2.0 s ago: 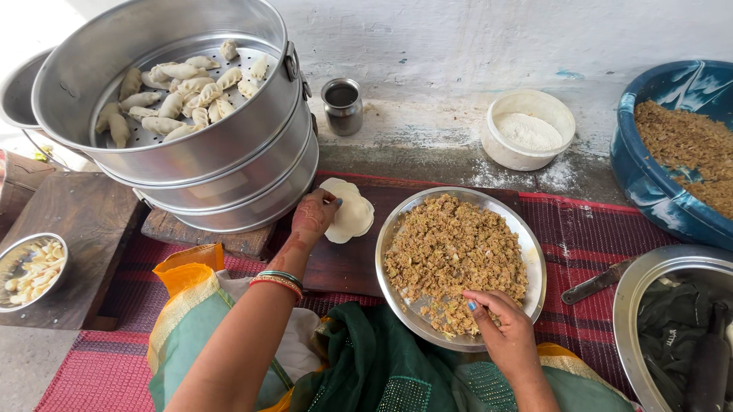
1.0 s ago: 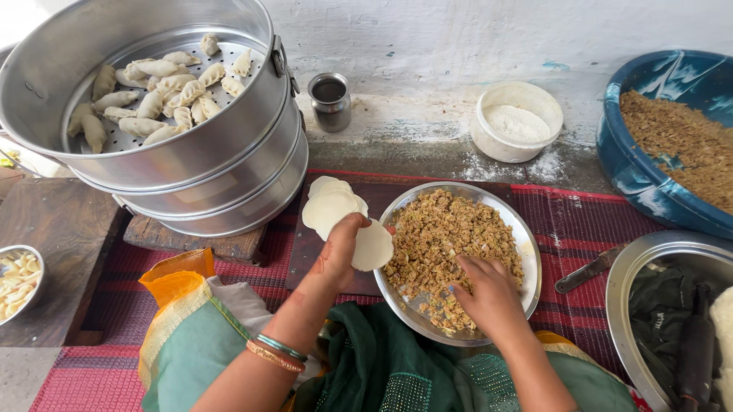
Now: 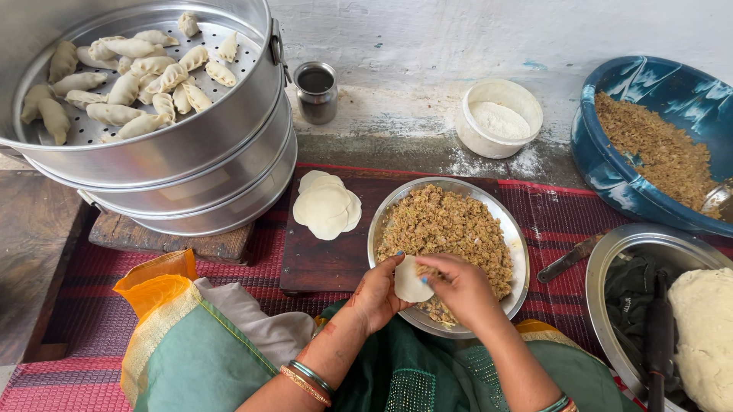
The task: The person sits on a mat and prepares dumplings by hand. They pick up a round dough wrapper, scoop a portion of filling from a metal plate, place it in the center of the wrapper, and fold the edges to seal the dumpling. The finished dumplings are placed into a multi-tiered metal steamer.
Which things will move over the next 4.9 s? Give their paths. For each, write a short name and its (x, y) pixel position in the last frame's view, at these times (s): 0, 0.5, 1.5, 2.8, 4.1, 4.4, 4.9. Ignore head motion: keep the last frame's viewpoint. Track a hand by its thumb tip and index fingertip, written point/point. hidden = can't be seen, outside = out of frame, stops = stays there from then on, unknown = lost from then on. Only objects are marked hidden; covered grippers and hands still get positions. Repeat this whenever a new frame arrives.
round dough wrapper / dumpling: (413, 279) (417, 276) (418, 284) (417, 282) (427, 297) (424, 287) (426, 297)
left hand: (399, 255)/(419, 261) (416, 271)/(421, 257) (422, 275)/(425, 265) (414, 277)/(420, 257) (423, 294)/(437, 273) (415, 283)/(431, 264) (417, 259)/(435, 266)
right hand: (426, 280)/(417, 259) (451, 289)/(447, 269) (435, 283)/(439, 278) (440, 296)/(432, 277) (439, 301)/(433, 293) (437, 298)/(432, 284) (439, 302)/(435, 293)

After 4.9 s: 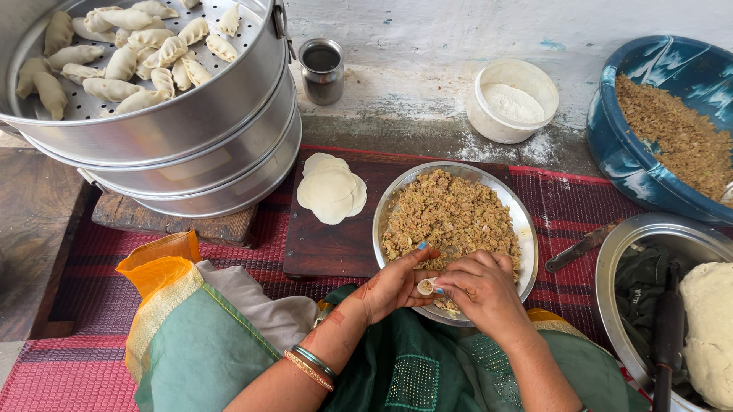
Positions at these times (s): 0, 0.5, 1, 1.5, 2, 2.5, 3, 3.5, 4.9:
round dough wrapper / dumpling: (428, 286) (435, 286) (438, 274) (441, 276) (431, 268) (322, 160) (177, 17) stops
round dough wrapper / dumpling: hidden hidden hidden hidden hidden hidden (336, 186) (337, 186) (405, 254)
left hand: (420, 247)/(438, 255) (427, 246)/(440, 256) (444, 286)/(432, 271) (439, 287)/(452, 261) (443, 278)/(440, 279) (269, 7)/outside (325, 181)/(308, 185) (328, 181)/(320, 183) (389, 239)/(402, 233)
right hand: (442, 291)/(439, 282) (434, 292)/(436, 276) (448, 278)/(447, 266) (448, 281)/(447, 273) (456, 273)/(469, 235) (498, 281)/(495, 263) (503, 272)/(488, 264) (503, 272)/(487, 264) (430, 250)/(428, 223)

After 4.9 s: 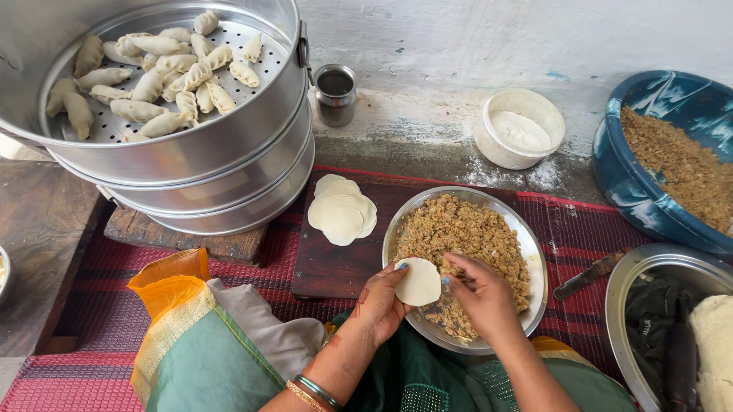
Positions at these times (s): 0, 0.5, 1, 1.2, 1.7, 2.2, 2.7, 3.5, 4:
round dough wrapper / dumpling: (418, 282) (424, 285) (425, 287) (425, 289) (425, 297) (429, 294) (431, 300) (431, 299) (433, 311)
left hand: (403, 267)/(415, 261) (420, 279)/(426, 267) (421, 280)/(430, 266) (427, 285)/(431, 270) (436, 300)/(436, 276) (421, 272)/(428, 266) (421, 266)/(442, 274) (415, 258)/(442, 273) (432, 274)/(447, 282)
right hand: (445, 281)/(443, 253) (467, 289)/(474, 290) (449, 294)/(447, 277) (452, 297)/(447, 288) (445, 304)/(442, 292) (453, 302)/(449, 291) (461, 311)/(445, 295) (450, 314)/(441, 297) (448, 319)/(443, 309)

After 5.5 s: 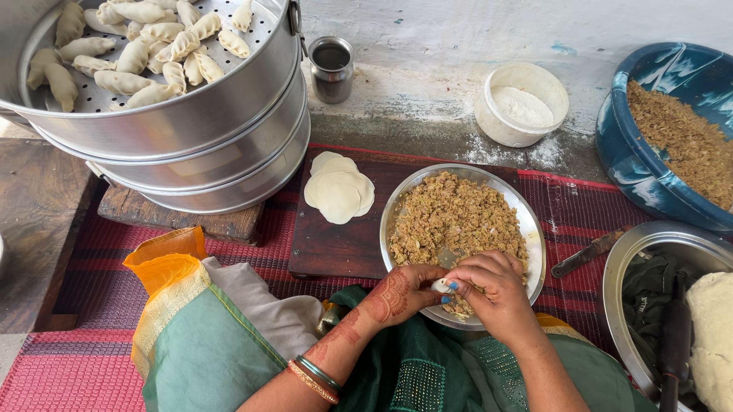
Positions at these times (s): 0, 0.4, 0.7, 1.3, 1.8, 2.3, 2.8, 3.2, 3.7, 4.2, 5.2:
round dough wrapper / dumpling: (442, 286) (439, 285) (381, 178) (186, 13) stops
round dough wrapper / dumpling: hidden hidden hidden (350, 191) (350, 191) (346, 196) (383, 233) (397, 231) (408, 251) (424, 259) (427, 260)
left hand: (446, 301)/(451, 283) (449, 297)/(448, 286) (388, 170)/(407, 176) (336, 185)/(329, 179) (332, 196)/(316, 193) (330, 200)/(318, 197) (358, 212)/(369, 212) (388, 214)/(398, 207) (394, 225)/(414, 231) (423, 250)/(431, 241) (430, 258)/(435, 244)
right hand: (450, 285)/(447, 278) (447, 285)/(444, 273) (469, 280)/(468, 249) (485, 279)/(471, 268) (500, 273)/(483, 266) (495, 275)/(481, 267) (445, 299)/(432, 253) (431, 291)/(413, 261) (439, 260)/(433, 240) (466, 261)/(474, 262) (465, 275)/(458, 264)

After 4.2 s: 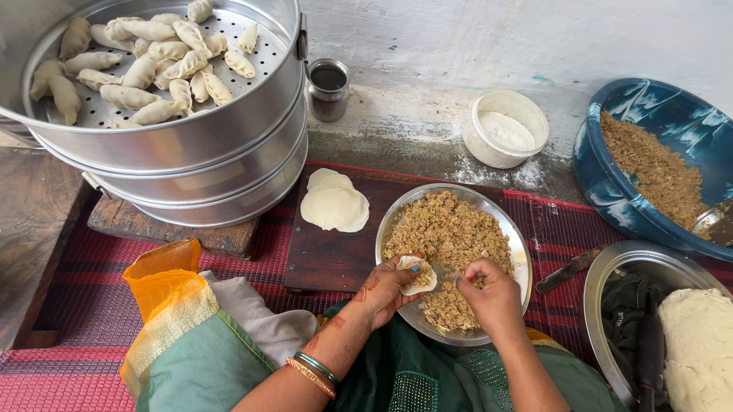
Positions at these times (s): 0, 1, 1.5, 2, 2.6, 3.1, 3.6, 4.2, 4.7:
round dough wrapper / dumpling: (417, 276) (420, 277) (420, 282) (422, 286) (425, 285) (422, 282) (426, 297) (434, 302) (433, 300)
left hand: (415, 267)/(423, 258) (423, 275)/(427, 261) (425, 282)/(429, 268) (427, 286)/(434, 268) (421, 256)/(431, 262) (412, 248)/(432, 260) (420, 257)/(442, 270) (432, 305)/(448, 279) (425, 295)/(441, 276)
right hand: (457, 278)/(464, 279) (455, 292)/(449, 281) (443, 290)/(439, 278) (444, 292)/(444, 285) (444, 294)/(446, 280) (441, 297)/(437, 283) (445, 304)/(440, 295) stops

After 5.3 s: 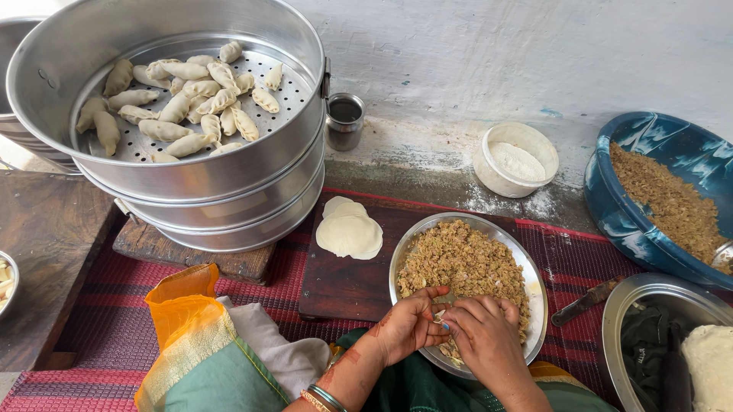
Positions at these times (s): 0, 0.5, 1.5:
left hand: (429, 314)/(447, 292) (455, 330)/(453, 317) (450, 316)/(458, 301)
right hand: (450, 329)/(445, 314) (459, 318)/(454, 308) (486, 308)/(499, 316)

